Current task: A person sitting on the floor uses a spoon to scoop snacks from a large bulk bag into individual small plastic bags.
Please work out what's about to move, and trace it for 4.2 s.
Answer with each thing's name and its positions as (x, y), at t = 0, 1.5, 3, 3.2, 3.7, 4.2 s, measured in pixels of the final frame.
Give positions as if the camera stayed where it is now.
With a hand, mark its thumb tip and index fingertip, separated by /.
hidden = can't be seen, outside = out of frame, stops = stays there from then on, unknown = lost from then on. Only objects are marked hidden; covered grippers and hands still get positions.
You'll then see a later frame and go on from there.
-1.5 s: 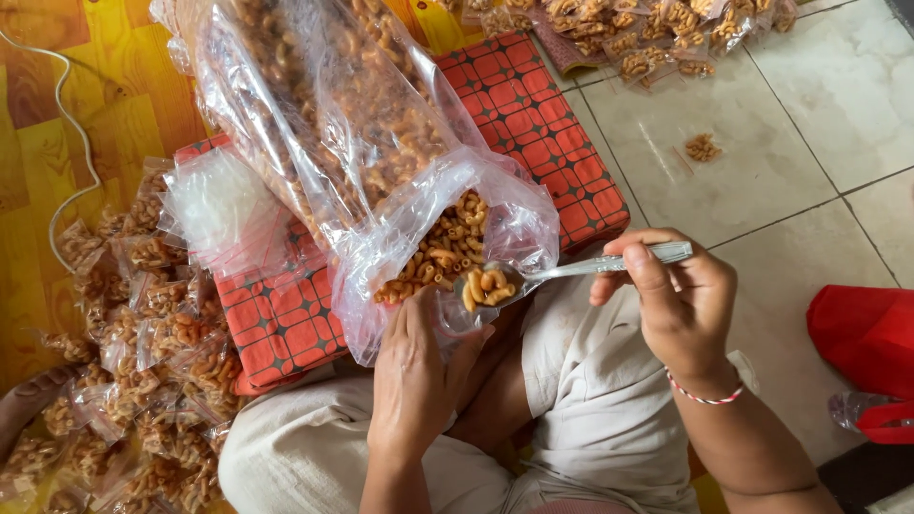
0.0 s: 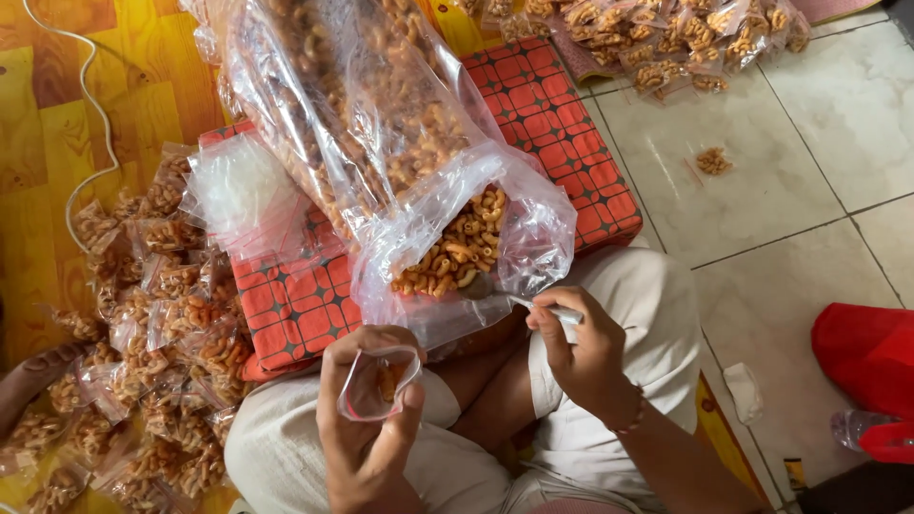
metal spoon: (517, 300) (598, 333) (582, 298) (585, 310) (550, 310) (509, 384)
small clear zip bag: (380, 383) (428, 355) (467, 306) (469, 310) (471, 307) (455, 315)
left hand: (419, 389)/(393, 346) (468, 352)/(443, 308) (500, 315)/(446, 279) (502, 314)/(446, 276) (492, 317)/(465, 278) (488, 316)/(446, 273)
right hand: (537, 311)/(538, 300) (624, 357)/(639, 332) (629, 316)/(623, 300) (631, 327)/(623, 312) (572, 310)/(568, 297) (520, 430)/(508, 414)

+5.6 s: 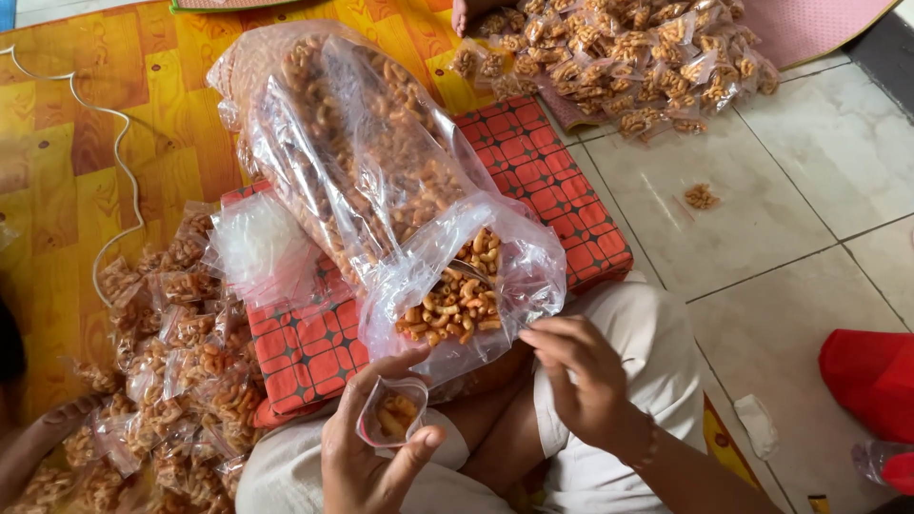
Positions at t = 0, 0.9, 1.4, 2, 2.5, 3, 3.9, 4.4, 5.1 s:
metal spoon: (503, 296) (547, 331) (619, 354) (585, 374) (519, 334) (547, 318) (560, 377) (528, 342) (556, 314)
small clear zip bag: (394, 413) (426, 390) (486, 344) (442, 376) (404, 387) (440, 366) (480, 334) (417, 377) (425, 368)
left hand: (448, 428)/(408, 359) (479, 408)/(432, 347) (511, 353)/(469, 316) (484, 389)/(457, 337) (452, 407)/(410, 338) (489, 376)/(443, 321) (525, 347)/(471, 291) (457, 399)/(433, 336) (471, 386)/(435, 326)
right hand: (538, 352)/(527, 332) (586, 338)/(576, 325) (647, 355)/(634, 338) (591, 386)/(606, 363) (538, 344)/(536, 333) (589, 332)/(581, 319) (594, 407)/(583, 384) (534, 358)/(533, 347) (591, 317)/(587, 308)

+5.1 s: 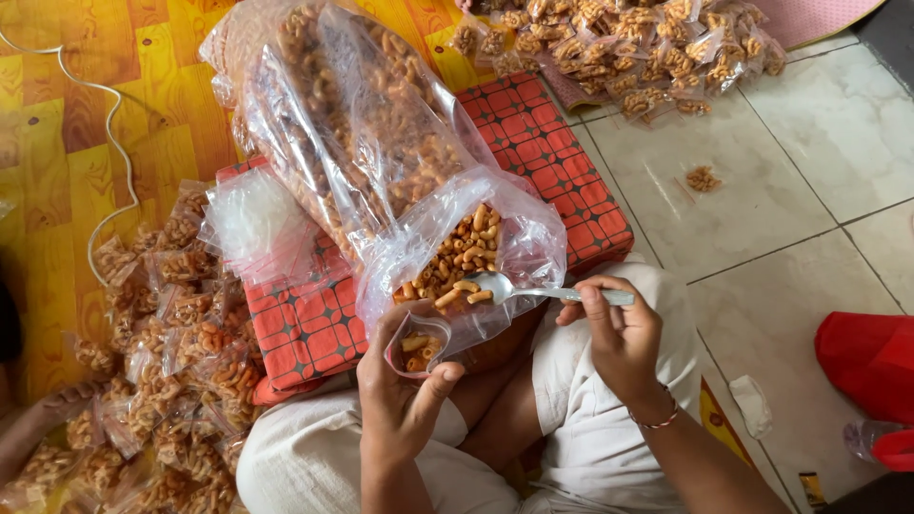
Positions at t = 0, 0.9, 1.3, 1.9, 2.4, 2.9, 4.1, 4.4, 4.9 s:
metal spoon: (550, 293) (615, 339) (521, 296) (514, 310) stops
small clear zip bag: (418, 347) (443, 314) (449, 315) (469, 298) (460, 292) (456, 299) (464, 303) stops
left hand: (464, 364)/(429, 305) (486, 325)/(448, 281) (500, 341)/(431, 266) (485, 313)/(460, 255) (489, 304)/(459, 278) (471, 299)/(467, 280) (471, 299)/(466, 285) (472, 299)/(467, 285) (463, 304)/(458, 290)
right hand: (585, 298)/(582, 289) (617, 367)/(627, 345) (541, 315)/(539, 305) (581, 304)/(579, 288) (473, 266)/(466, 252) (474, 279)/(476, 270) (482, 279)/(484, 277) (476, 284)/(476, 283) (475, 292)/(473, 278)

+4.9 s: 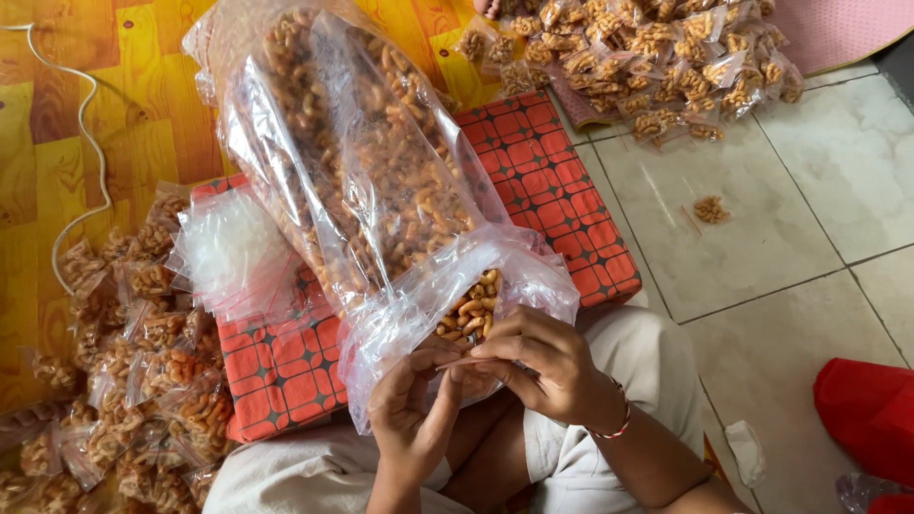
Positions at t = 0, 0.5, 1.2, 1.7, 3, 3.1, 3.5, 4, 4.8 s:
small clear zip bag: (466, 368) (468, 379) (456, 469) (205, 417) stops
small clear zip bag: hidden hidden hidden hidden (512, 470) (521, 465) (551, 480) (559, 499) outside
left hand: (463, 377)/(459, 360) (469, 379)/(465, 374) (427, 484)/(421, 484) (171, 385)/(139, 392) (507, 466)/(504, 464) (504, 468)/(498, 465) (551, 499)/(553, 421) outside/(570, 435) outside/(352, 476)
right hand: (478, 366)/(477, 354) (476, 370)/(475, 360) (483, 460)/(507, 444) (497, 388)/(502, 373) (528, 460)/(537, 458) (539, 449)/(539, 445) (551, 479)/(557, 458) (562, 501)/(569, 477) (536, 399)/(534, 377)

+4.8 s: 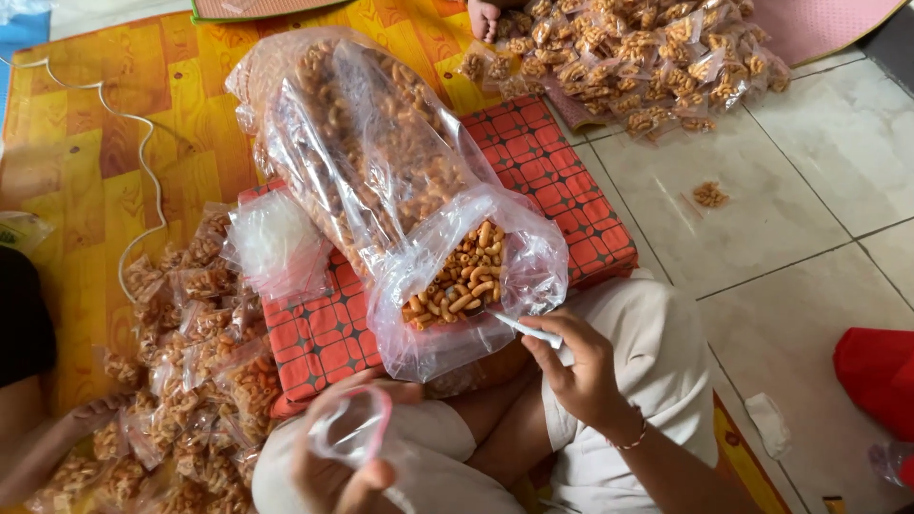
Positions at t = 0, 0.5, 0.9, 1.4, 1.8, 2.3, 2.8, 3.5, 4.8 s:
metal spoon: (511, 323) (507, 293) hidden hidden hidden hidden (563, 344) (577, 335) (582, 311)
small clear zip bag: (354, 428) (456, 353) (457, 347) (463, 328) (460, 333) (459, 340) (427, 363) (416, 375) (461, 345)
left hand: (400, 469)/(365, 371) (490, 360)/(466, 326) (493, 352)/(463, 321) (488, 338)/(469, 305) (493, 347)/(466, 310) (493, 358)/(460, 312) (463, 393)/(435, 344) (436, 405)/(423, 346) (499, 354)/(449, 307)
right hand: (527, 342)/(523, 322) (517, 315)/(506, 298) (461, 275)/(453, 258) (433, 274)/(436, 266) (424, 277)/(426, 255) (450, 295)/(454, 250) (607, 366)/(594, 359) (591, 356)/(598, 341) (632, 314)/(618, 308)

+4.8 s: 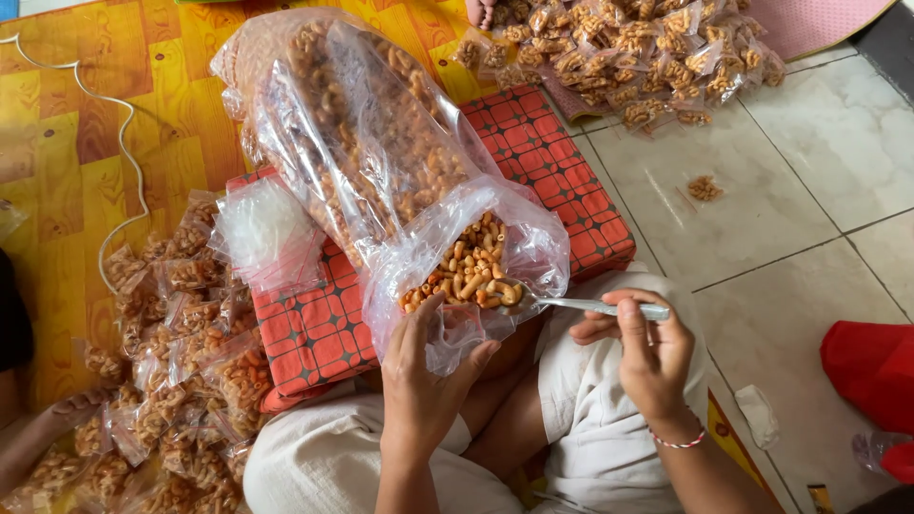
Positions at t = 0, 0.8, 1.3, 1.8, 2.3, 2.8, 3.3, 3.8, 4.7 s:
metal spoon: (574, 303) (526, 312) (472, 356) (504, 394) (489, 382) (549, 334) (535, 309) (579, 299) (544, 342)
small clear zip bag: (454, 337) (483, 347) (467, 347) (479, 345) (490, 349) (407, 381) (404, 374) (464, 335) (386, 401)
left hand: (492, 346)/(442, 299) (526, 360)/(467, 302) (484, 356)/(453, 310) (502, 345)/(465, 313) (500, 348)/(476, 318) (447, 377)/(420, 340) (443, 381)/(409, 332) (485, 344)/(452, 309) (427, 403)/(416, 374)
right hand: (625, 305)/(611, 300) (547, 298)/(534, 301) (486, 401)/(483, 394) (535, 442)/(516, 412) (508, 416)/(499, 401) (557, 352)/(565, 326) (575, 314)/(568, 307) (631, 301)/(616, 294) (559, 358)/(565, 338)

